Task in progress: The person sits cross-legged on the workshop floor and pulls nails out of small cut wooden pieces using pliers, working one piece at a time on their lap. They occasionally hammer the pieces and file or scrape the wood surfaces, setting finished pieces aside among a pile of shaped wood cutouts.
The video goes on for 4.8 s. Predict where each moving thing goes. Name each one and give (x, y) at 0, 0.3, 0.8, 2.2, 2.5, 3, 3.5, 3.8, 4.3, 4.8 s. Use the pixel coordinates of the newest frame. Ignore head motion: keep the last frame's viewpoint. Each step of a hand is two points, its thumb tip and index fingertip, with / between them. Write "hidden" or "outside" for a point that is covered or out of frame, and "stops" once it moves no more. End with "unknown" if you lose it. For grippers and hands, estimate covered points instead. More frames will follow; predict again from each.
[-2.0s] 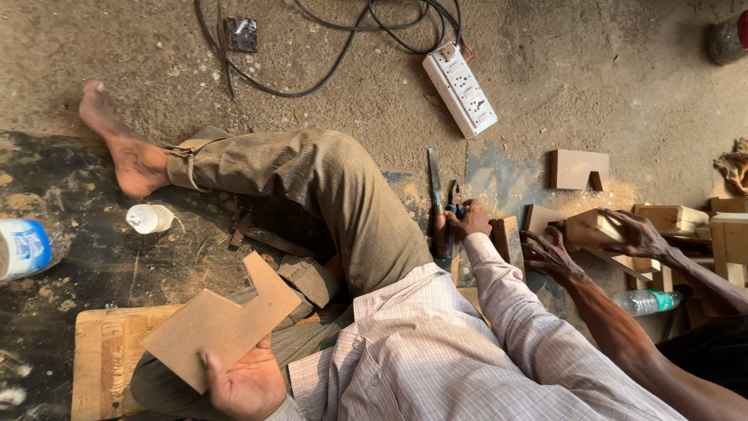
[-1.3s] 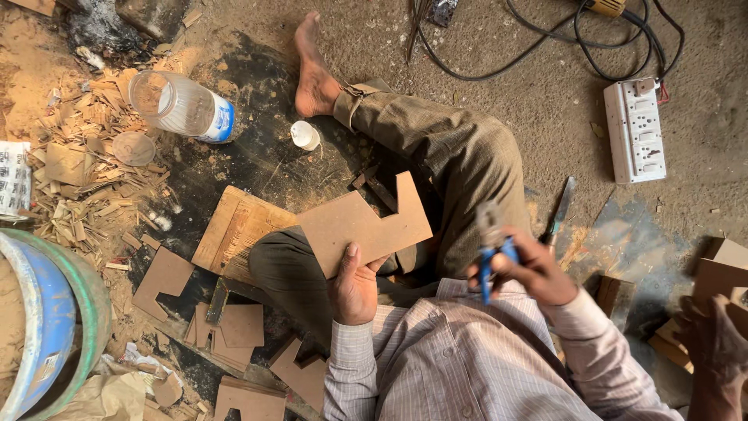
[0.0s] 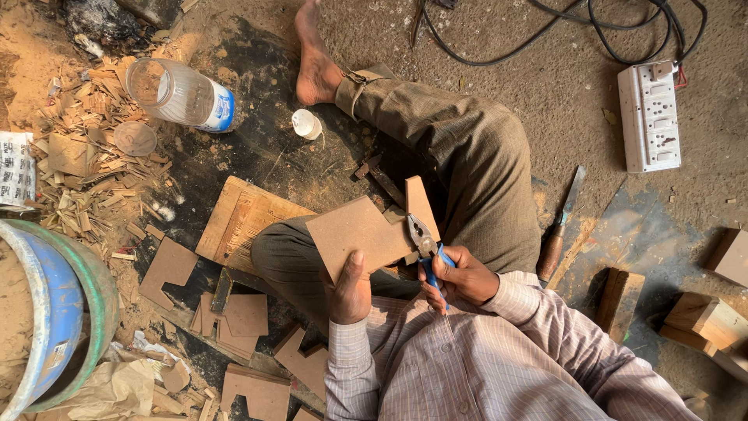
notched wooden cutout piece: (368, 234) (370, 243) (375, 234) (370, 242) (374, 243) (375, 244) (371, 238) (375, 239) (378, 243) (378, 249)
blue-handled pliers: (428, 250) (433, 260) (426, 240) (415, 251) (418, 247) (430, 254) (418, 245) (417, 239) (420, 242) (427, 254)
left hand: (354, 257)/(344, 239) (363, 273)/(346, 248) (360, 263)/(364, 238) (363, 253)/(357, 243) (368, 254)/(362, 244) (372, 253)/(362, 238) (365, 246)/(360, 238) (373, 253)/(369, 243) (377, 257)/(370, 249) (373, 259)/(364, 244)
right hand: (436, 262)/(426, 279) (442, 275)/(435, 294) (429, 261)/(418, 262) (421, 265)/(414, 282) (421, 259)/(409, 276) (434, 265)/(435, 287) (422, 256)/(410, 263) (421, 249)/(407, 260) (423, 251)/(415, 269) (428, 294)/(427, 287)

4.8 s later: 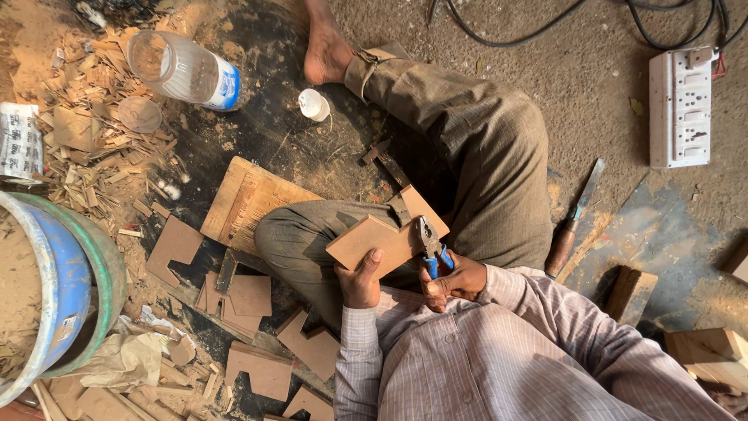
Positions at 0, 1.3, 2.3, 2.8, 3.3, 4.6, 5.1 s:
notched wooden cutout piece: (382, 240) (358, 199) (371, 199) (375, 200) (369, 201) (372, 254) (360, 253)
blue-handled pliers: (432, 248) (413, 261) (402, 258) (404, 248) (403, 248) (429, 232) (425, 253)
left hand: (377, 250)/(368, 234) (359, 241)/(355, 226) (367, 244)/(368, 229) (371, 248)/(373, 230) (368, 250)/(373, 238) (312, 268)/(330, 238) (352, 274)/(339, 260)
right hand: (431, 289)/(430, 281) (421, 282)/(404, 279) (412, 275)/(395, 276) (411, 262)/(395, 269) (411, 260)/(400, 274) (427, 276)/(420, 259) (424, 273)/(417, 266)

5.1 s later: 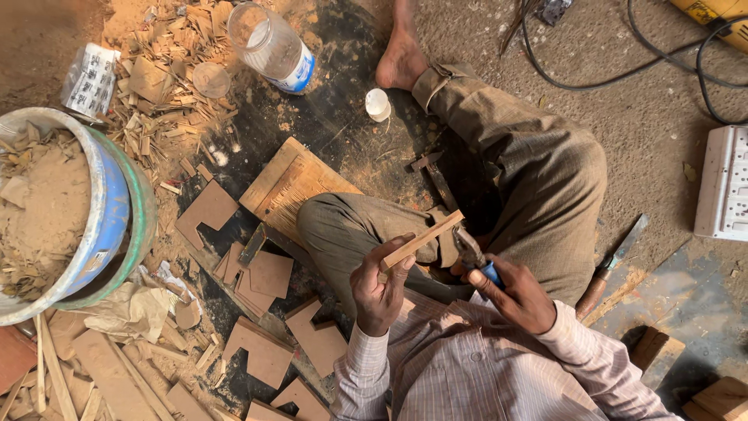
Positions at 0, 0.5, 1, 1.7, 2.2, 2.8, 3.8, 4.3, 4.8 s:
notched wooden cutout piece: (421, 241) (432, 248) (435, 253) (435, 256) (445, 241) (437, 241) (441, 242) (437, 246) (434, 248)
blue-handled pliers: (476, 258) (461, 287) (467, 298) (464, 304) (466, 296) (459, 292) (463, 289) stops
left hand: (409, 260)/(399, 243) (412, 263)/(409, 250) (414, 265)/(411, 254) (414, 266)/(410, 255) (423, 260)/(421, 242) (423, 251)/(417, 237) (420, 251)/(419, 239) (409, 252)/(411, 234) (417, 260)/(406, 241)
right hand: (473, 277)/(463, 271) (467, 304)/(444, 303) (475, 313)/(454, 324) (476, 322)/(463, 338) (475, 311)/(457, 330) (466, 314)/(444, 320) (471, 309)/(451, 320) (469, 305)/(458, 320) (479, 309)/(464, 322)

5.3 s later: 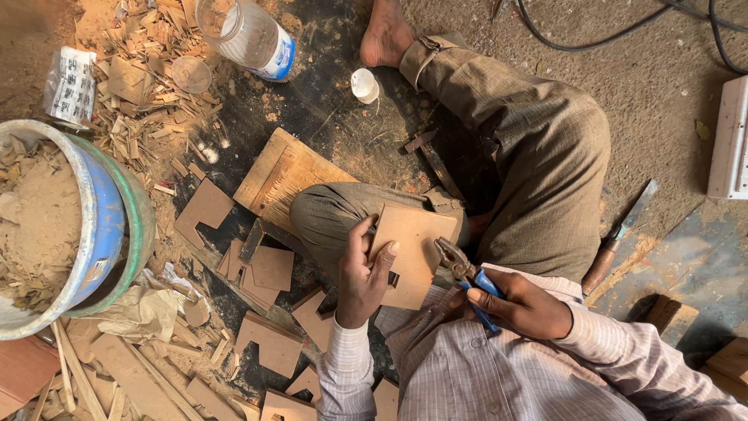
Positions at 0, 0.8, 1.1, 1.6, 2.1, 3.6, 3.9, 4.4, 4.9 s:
notched wooden cutout piece: (411, 251) (406, 242) (240, 174) (321, 164) (319, 161) (310, 169) stops
blue-handled pliers: (465, 272) (468, 206) (445, 150) (451, 141) (457, 133) stops
small wooden-handled hammer: (436, 165) (436, 165) (436, 165) (426, 150) (422, 149) (353, 166) (368, 171) (356, 155) (357, 168)
left hand: (392, 245)/(376, 217) (441, 281)/(365, 216) (286, 192)/(186, 159) (335, 170)/(317, 136) (343, 171)/(311, 137) (328, 179)/(298, 146) stops
right hand: (474, 294)/(457, 297) (436, 241)/(440, 240) (422, 161)/(436, 159) (405, 147)/(422, 128) (400, 157)/(411, 132) (340, 176)/(314, 155) (351, 168)/(320, 160) (336, 168)/(314, 144) (353, 172)/(318, 160)

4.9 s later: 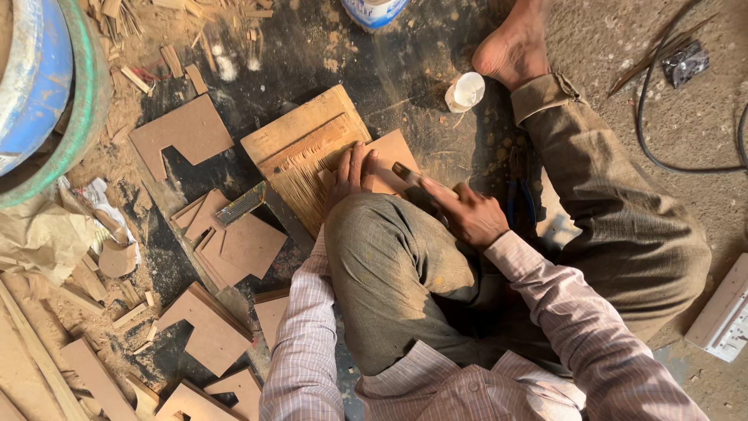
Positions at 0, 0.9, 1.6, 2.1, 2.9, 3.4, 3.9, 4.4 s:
notched wooden cutout piece: (387, 164) (388, 166) (386, 165) (388, 164) (368, 137) (328, 234) (400, 324) (420, 317)
small wooden-handled hammer: (423, 184) (437, 181) (422, 174) (421, 177) (470, 185) (469, 195) (476, 211) (476, 211)
left hand: (404, 185)/(384, 131) (402, 189)/(383, 136) (407, 192)/(386, 136) (408, 183)/(387, 129) (383, 163)/(352, 115) (268, 247)/(334, 202) (387, 330)/(403, 296) (413, 324)/(420, 296)
right hand: (437, 197)/(410, 167) (430, 198)/(428, 151) (427, 198)/(421, 156) (429, 203)/(418, 159) (463, 200)/(476, 167) (457, 223)/(480, 176) (513, 232)/(568, 205) (535, 229)/(535, 216)

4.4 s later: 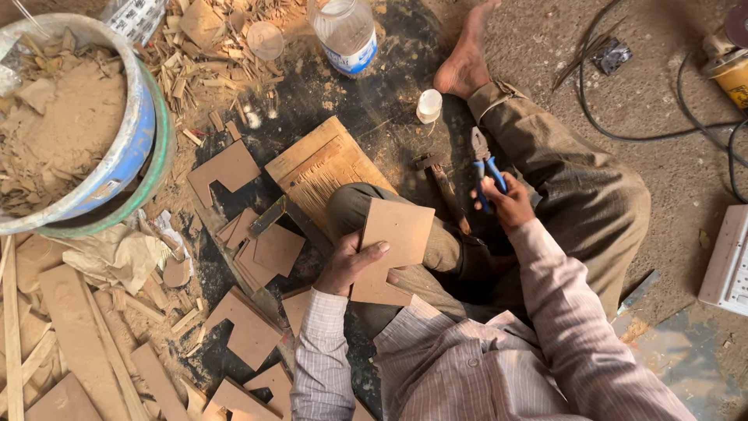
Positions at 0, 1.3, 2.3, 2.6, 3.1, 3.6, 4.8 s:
notched wooden cutout piece: (392, 247) (429, 284) (427, 295) (427, 293) (429, 292) (426, 298) (445, 267)
blue-handled pliers: (485, 164) (478, 280) (478, 300) (475, 298) (470, 300) (469, 305) (480, 310)
left hand: (384, 247)/(392, 234) (433, 274)/(439, 276) (433, 287)/(432, 292) (437, 287)/(436, 292) (443, 287)/(440, 291) (440, 294)/(431, 302) (428, 256)/(416, 255)
right hand: (474, 174)/(476, 169) (506, 290)/(499, 293) (495, 298)/(491, 296) (492, 299)/(496, 305) (487, 298)/(494, 302) (489, 300)/(492, 314) (495, 314)/(490, 329)

